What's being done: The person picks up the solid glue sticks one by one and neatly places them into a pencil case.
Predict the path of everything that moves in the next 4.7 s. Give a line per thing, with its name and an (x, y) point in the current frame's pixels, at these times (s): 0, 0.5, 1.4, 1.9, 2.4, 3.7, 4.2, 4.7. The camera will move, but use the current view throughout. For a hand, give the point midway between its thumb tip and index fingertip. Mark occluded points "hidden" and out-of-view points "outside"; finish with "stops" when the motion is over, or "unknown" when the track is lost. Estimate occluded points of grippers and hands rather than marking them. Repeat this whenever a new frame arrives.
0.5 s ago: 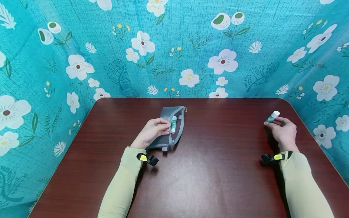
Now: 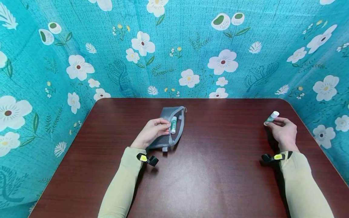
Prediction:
green and white glue stick: (272, 118) (271, 117) (258, 110) (249, 107) (238, 105) (208, 108) (196, 112) (187, 119)
right hand: (274, 120) (272, 118) (261, 112) (251, 109) (240, 107) (211, 111) (199, 115) (190, 122)

